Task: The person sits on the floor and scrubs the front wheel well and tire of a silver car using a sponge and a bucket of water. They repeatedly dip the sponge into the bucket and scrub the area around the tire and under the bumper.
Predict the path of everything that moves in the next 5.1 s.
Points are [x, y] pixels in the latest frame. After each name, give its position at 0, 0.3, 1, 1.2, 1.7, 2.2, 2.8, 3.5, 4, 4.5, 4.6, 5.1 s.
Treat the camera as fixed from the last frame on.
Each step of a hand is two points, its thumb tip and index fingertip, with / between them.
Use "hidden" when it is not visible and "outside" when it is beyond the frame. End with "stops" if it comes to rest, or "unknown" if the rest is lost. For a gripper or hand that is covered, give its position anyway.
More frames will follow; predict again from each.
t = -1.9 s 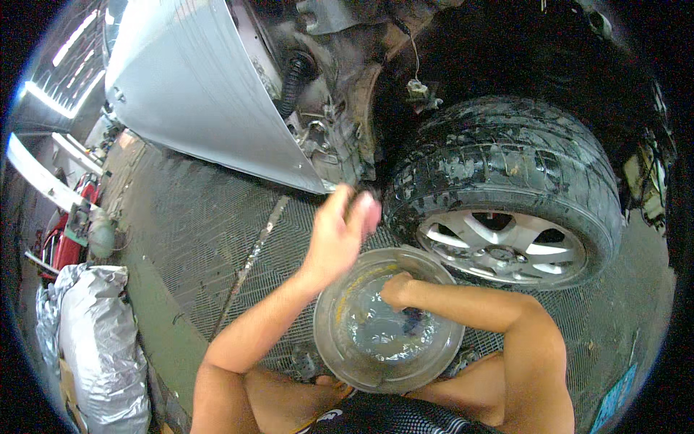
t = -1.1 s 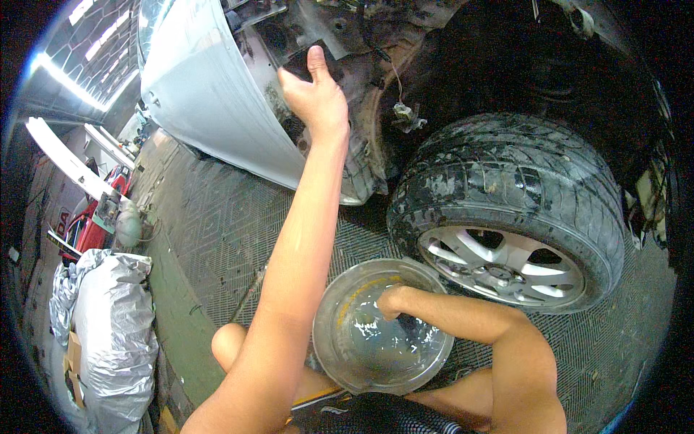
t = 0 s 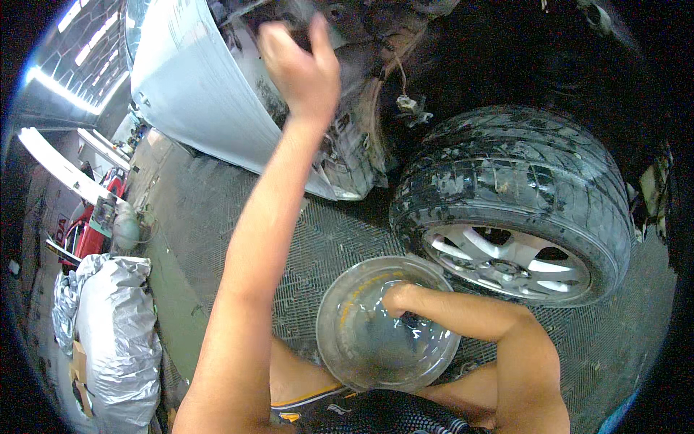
small black abrasive pad: [299, 39] [306, 38] [299, 24] [313, 35] [264, 13] [280, 16] [276, 11] [307, 39] [355, 178] [289, 30] [298, 41] [300, 31]
left hand: [335, 24]/[298, 27] [318, 23]/[289, 23] [313, 22]/[294, 24] [324, 22]/[306, 22] [305, 12]/[283, 16] [310, 22]/[293, 22] [312, 15]/[291, 16] [313, 42]/[308, 41] [374, 170]/[368, 165] [306, 13]/[287, 33] [315, 19]/[290, 40] [332, 15]/[299, 28]
right hand: [398, 313]/[396, 310] [392, 311]/[391, 307] [391, 312]/[389, 310] [393, 310]/[392, 307] [392, 314]/[391, 310] [383, 320]/[382, 316] [392, 313]/[391, 310] [389, 315]/[385, 312] [411, 312]/[406, 305] [417, 311]/[414, 302] [415, 314]/[412, 305] [409, 315]/[404, 308]

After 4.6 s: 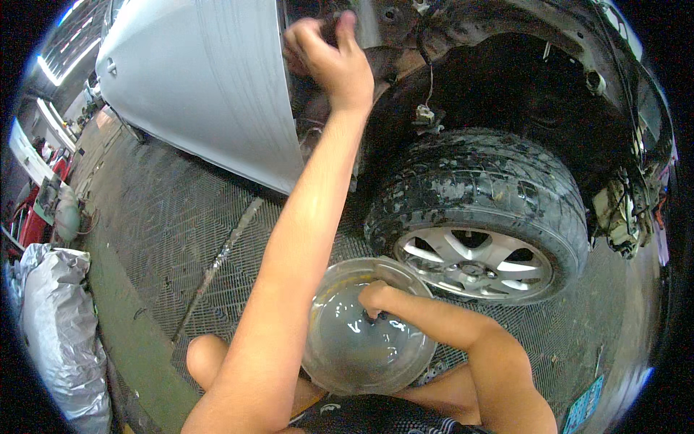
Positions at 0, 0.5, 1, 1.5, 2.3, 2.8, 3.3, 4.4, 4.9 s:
small black abrasive pad: [331, 28] [341, 19] [298, 7] [307, 18] [319, 24] [322, 29] [322, 33] [337, 32] [351, 34]
left hand: [359, 12]/[321, 24] [378, 14]/[340, 16] [340, 1]/[293, 11] [343, 12]/[299, 21] [356, 15]/[309, 14] [347, 13]/[299, 18] [356, 22]/[307, 26] [366, 22]/[327, 23] [359, 25]/[335, 20]
right hand: [378, 317]/[372, 309] [372, 318]/[365, 311] [367, 318]/[360, 312] [372, 320]/[364, 314] [370, 319]/[364, 312] [370, 320]/[362, 314] [369, 320]/[364, 314] [369, 321]/[364, 316] [362, 318]/[357, 311]

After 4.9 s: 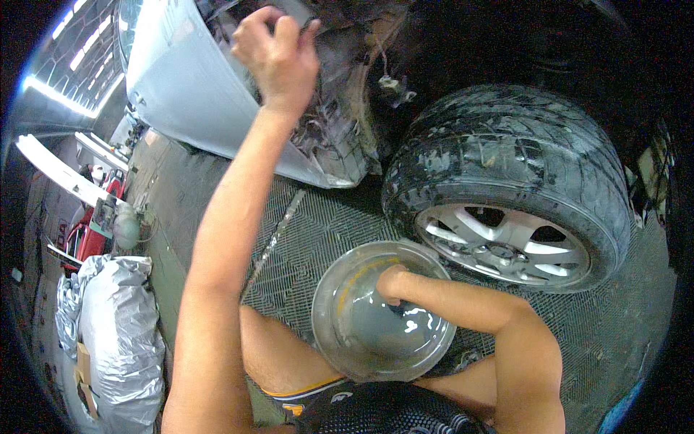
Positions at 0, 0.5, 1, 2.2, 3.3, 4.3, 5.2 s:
small black abrasive pad: [304, 28] [291, 11] [352, 191] [393, 213] [324, 96] [286, 60] [355, 236]
dark blue cloth: [397, 305] [399, 300] [396, 304] outside [370, 222] hidden hidden
left hand: [309, 18]/[281, 22] outside [356, 194]/[347, 184] [394, 219]/[392, 209] [325, 78]/[327, 84] [288, 52]/[275, 71] [359, 240]/[359, 235]
right hand: [397, 302]/[394, 296] [392, 292]/[387, 282] [382, 314]/[388, 300] [276, 18]/outside [363, 227]/[375, 216] [356, 237]/[362, 230] [356, 236]/[361, 228]

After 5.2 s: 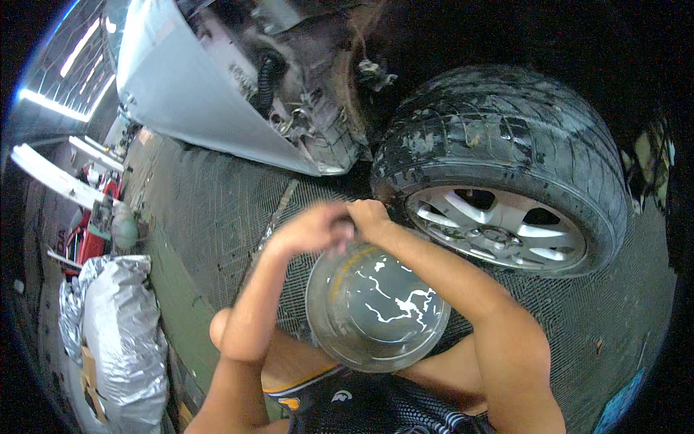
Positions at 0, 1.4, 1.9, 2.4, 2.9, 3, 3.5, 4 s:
small black abrasive pad: [343, 225] [308, 20] [309, 24] [307, 57] [304, 19] [305, 24] [301, 27] [302, 30]
left hand: [347, 228]/[347, 224] [308, 53]/[320, 24] [306, 60]/[320, 25] [296, 90]/[313, 57] [295, 76]/[307, 37] [306, 61]/[314, 25] [303, 63]/[307, 30] [304, 69]/[312, 33]
right hand: [345, 224]/[350, 217] [341, 231]/[343, 225] [338, 231]/[340, 225] [336, 241]/[337, 235] [336, 248]/[338, 241] stops

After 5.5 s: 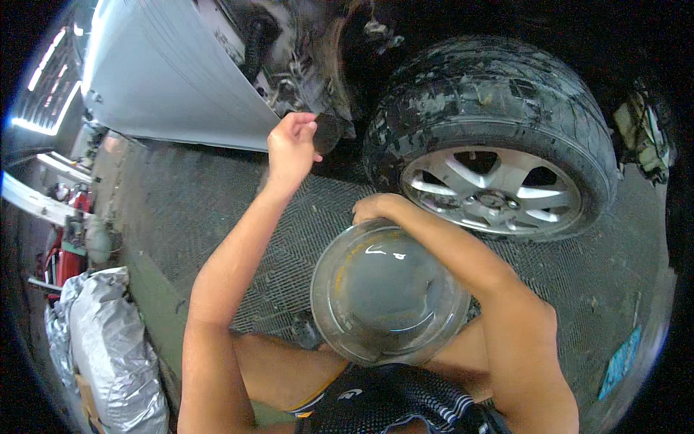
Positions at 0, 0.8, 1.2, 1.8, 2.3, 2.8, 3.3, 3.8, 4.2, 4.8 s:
small black abrasive pad: [325, 132] [347, 186] [356, 208] [347, 200] [341, 193] [332, 193] [334, 194] [340, 187] [328, 194] [323, 186]
dark blue cloth: hidden [397, 314] [359, 210] [398, 296] [404, 295] [410, 282] [413, 272] [394, 283] [382, 305] [371, 45]
left hand: [312, 122]/[313, 117] [346, 179]/[347, 176] [356, 204]/[369, 187] [335, 191]/[347, 173] [332, 193]/[346, 180] [322, 193]/[335, 182] [323, 186]/[335, 177] [342, 193]/[347, 180] [330, 198]/[334, 190] [327, 188]/[331, 179]
right hand: [355, 232]/[353, 223] [383, 302]/[392, 300] [342, 201]/[357, 197] [383, 303]/[394, 298] [384, 300]/[391, 283] [394, 303]/[412, 269] [396, 272]/[400, 252] [370, 262]/[379, 262] [364, 299]/[369, 287] [352, 27]/[362, 28]

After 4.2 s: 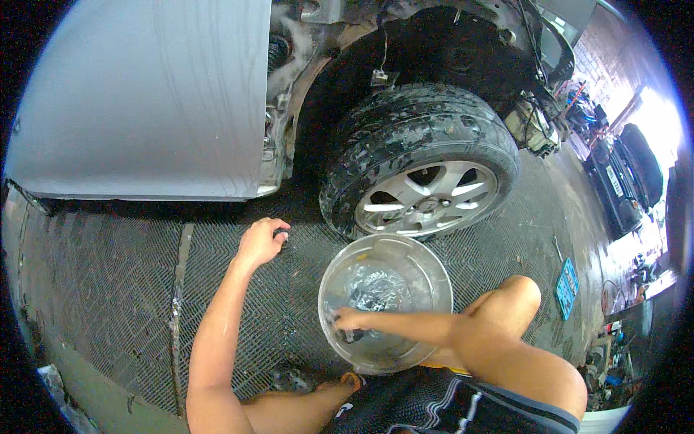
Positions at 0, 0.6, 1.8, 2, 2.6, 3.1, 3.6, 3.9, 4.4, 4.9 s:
small black abrasive pad: [280, 232] [275, 225] [266, 232] [262, 233] [256, 252] [262, 251] [260, 248] [275, 256] [302, 232] [275, 228]
dark blue cloth: [348, 329] [362, 85] [350, 61] [347, 128] [353, 325] [365, 150] [371, 270] [364, 317] [313, 208] [320, 241]
left hand: [284, 236]/[285, 228] [281, 226]/[281, 217] [270, 242]/[268, 228] [264, 242]/[262, 226] [257, 257]/[256, 245] [261, 255]/[262, 245] [263, 249]/[259, 240] [277, 251]/[275, 245] [314, 212]/[316, 204] [275, 222]/[272, 218]
right hand: [330, 329]/[327, 318] [353, 68]/[352, 70] [351, 47]/[341, 65] [335, 93]/[332, 112] [341, 329]/[343, 313] [338, 134]/[354, 137] [343, 272]/[345, 264] [346, 325]/[345, 311] [299, 218]/[308, 212] [314, 253]/[316, 240]

